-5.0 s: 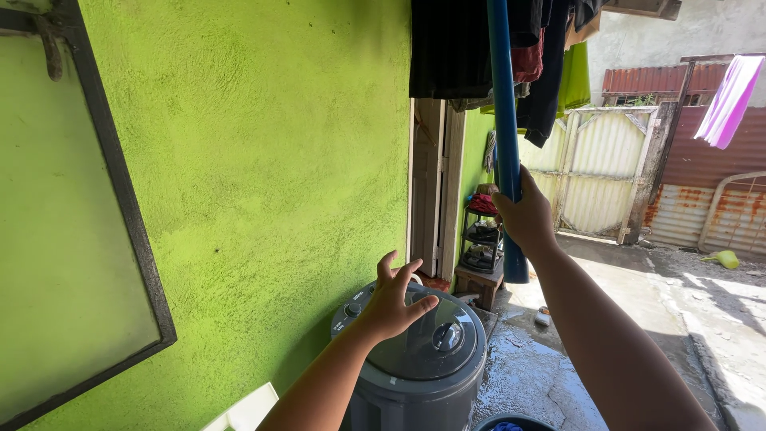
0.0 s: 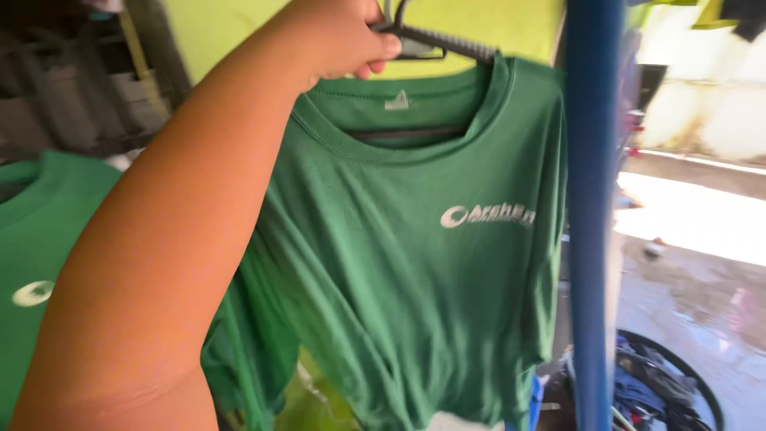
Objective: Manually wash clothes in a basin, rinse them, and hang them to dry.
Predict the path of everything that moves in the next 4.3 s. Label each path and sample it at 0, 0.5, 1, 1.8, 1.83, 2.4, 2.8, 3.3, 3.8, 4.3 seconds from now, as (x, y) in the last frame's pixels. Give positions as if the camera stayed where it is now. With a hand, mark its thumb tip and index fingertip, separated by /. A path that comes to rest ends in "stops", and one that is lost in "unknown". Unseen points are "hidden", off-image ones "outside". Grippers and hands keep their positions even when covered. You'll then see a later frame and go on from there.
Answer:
blue forked pole: hidden hidden (649, 138) (703, 55) (718, 38) outside outside (731, 10) stops
green long-sleeved shirt on hanger: (407, 239) (515, 169) (602, 117) outside outside outside outside outside outside outside
left hand: (393, 46)/(384, 55) outside (672, 151)/(642, 77) (727, 89)/(690, 13) (727, 96)/(695, 25) (740, 56)/outside (734, 80)/(711, 20) (715, 104)/(692, 44) (721, 102)/(692, 40) (712, 103)/(686, 44)

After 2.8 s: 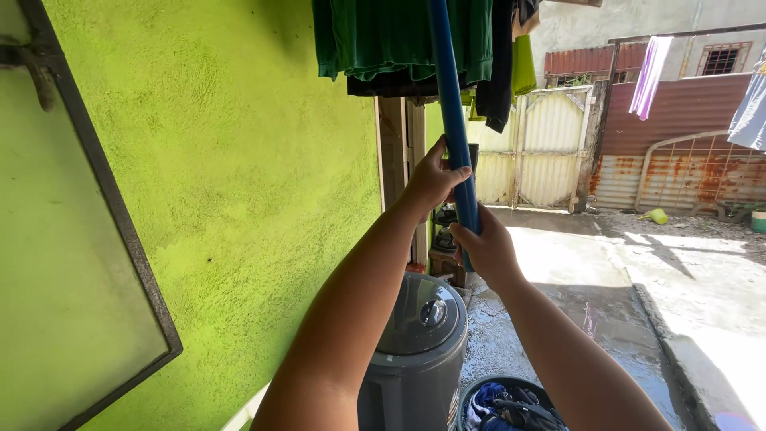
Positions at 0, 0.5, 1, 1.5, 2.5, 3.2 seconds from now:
blue forked pole: (452, 114) (451, 127) (451, 126) (450, 124) (450, 127) (349, 263)
green long-sleeved shirt on hanger: (401, 32) (406, 37) (424, 44) (417, 41) (422, 42) (429, 108)
left hand: (468, 171)/(446, 132) (466, 187)/(443, 148) (468, 186)/(442, 145) (464, 187)/(440, 147) (464, 177)/(440, 137) (332, 193)/(319, 172)
right hand: (452, 228)/(460, 209) (451, 242)/(458, 227) (450, 239)/(457, 221) (449, 239)/(457, 223) (447, 232)/(457, 215) outside

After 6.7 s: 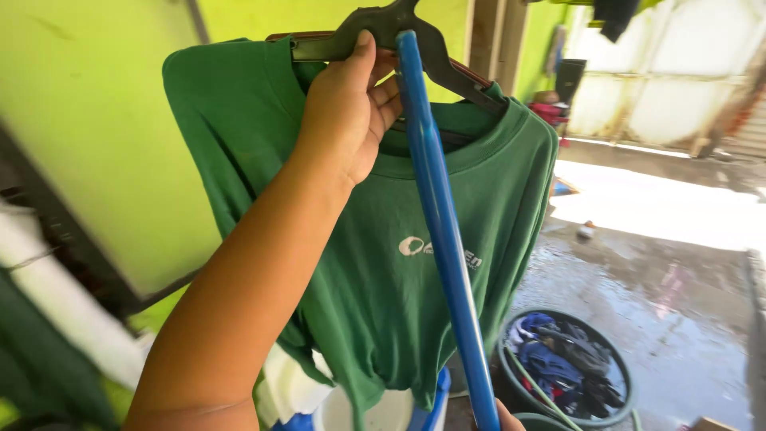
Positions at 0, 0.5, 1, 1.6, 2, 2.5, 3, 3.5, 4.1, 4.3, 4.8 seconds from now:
blue forked pole: hidden (535, 146) (620, 135) outside outside (638, 5) (630, 12) (634, 14) (645, 10) (644, 2) (647, 4)
green long-sleeved shirt on hanger: (377, 227) (534, 134) outside outside outside outside outside outside outside outside outside
left hand: (369, 39)/(390, 56) (565, 226)/(526, 184) outside outside (647, 27)/outside (636, 42)/outside (627, 44)/outside (630, 40)/outside (638, 33)/outside (637, 29)/outside (648, 12)/outside

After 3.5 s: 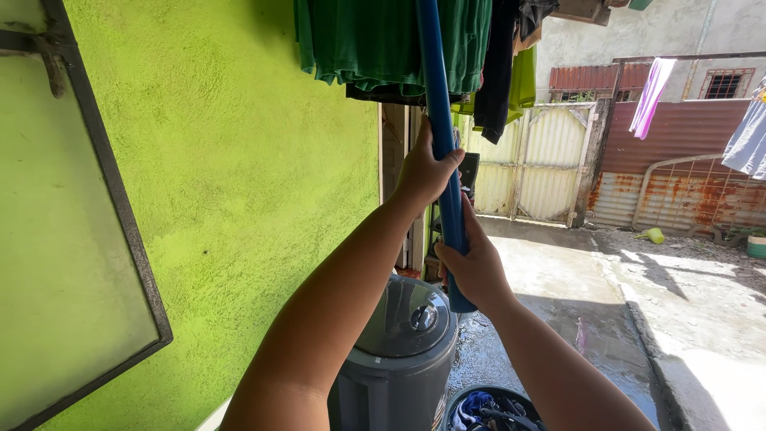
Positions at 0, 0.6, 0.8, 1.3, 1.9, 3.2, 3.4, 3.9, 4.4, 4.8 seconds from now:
blue forked pole: (443, 138) (449, 135) (448, 130) (446, 132) (388, 252) outside outside outside outside outside
green long-sleeved shirt on hanger: (389, 38) (412, 26) (408, 28) (395, 37) (401, 84) hidden hidden hidden hidden hidden
left hand: (460, 152)/(425, 113) (465, 147)/(428, 109) (464, 145)/(429, 106) (464, 134)/(430, 96) (406, 178)/(393, 174) outside outside outside outside outside
right hand: (440, 249)/(465, 195) (444, 249)/(471, 193) (443, 245)/(470, 188) (439, 239)/(467, 181) outside/(415, 414) outside outside outside outside outside

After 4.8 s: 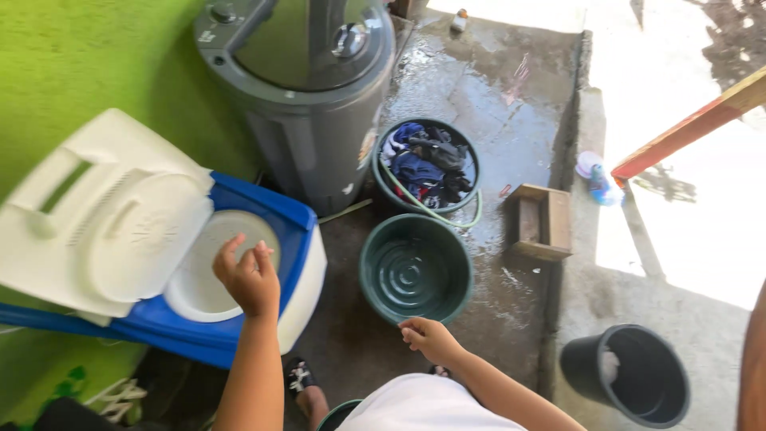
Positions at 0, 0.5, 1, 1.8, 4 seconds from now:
dark translucent washing machine lid: (309, 38) (309, 38) (309, 38) hidden (228, 26)
left hand: (261, 243)/(264, 247) (413, 277)/(404, 263) (410, 243)/(398, 235) (472, 257)/(458, 254) (188, 14)/outside
right hand: (401, 326)/(399, 323) (479, 310)/(474, 311) (497, 247)/(492, 247) (517, 193)/(515, 195) (503, 168)/(500, 167)

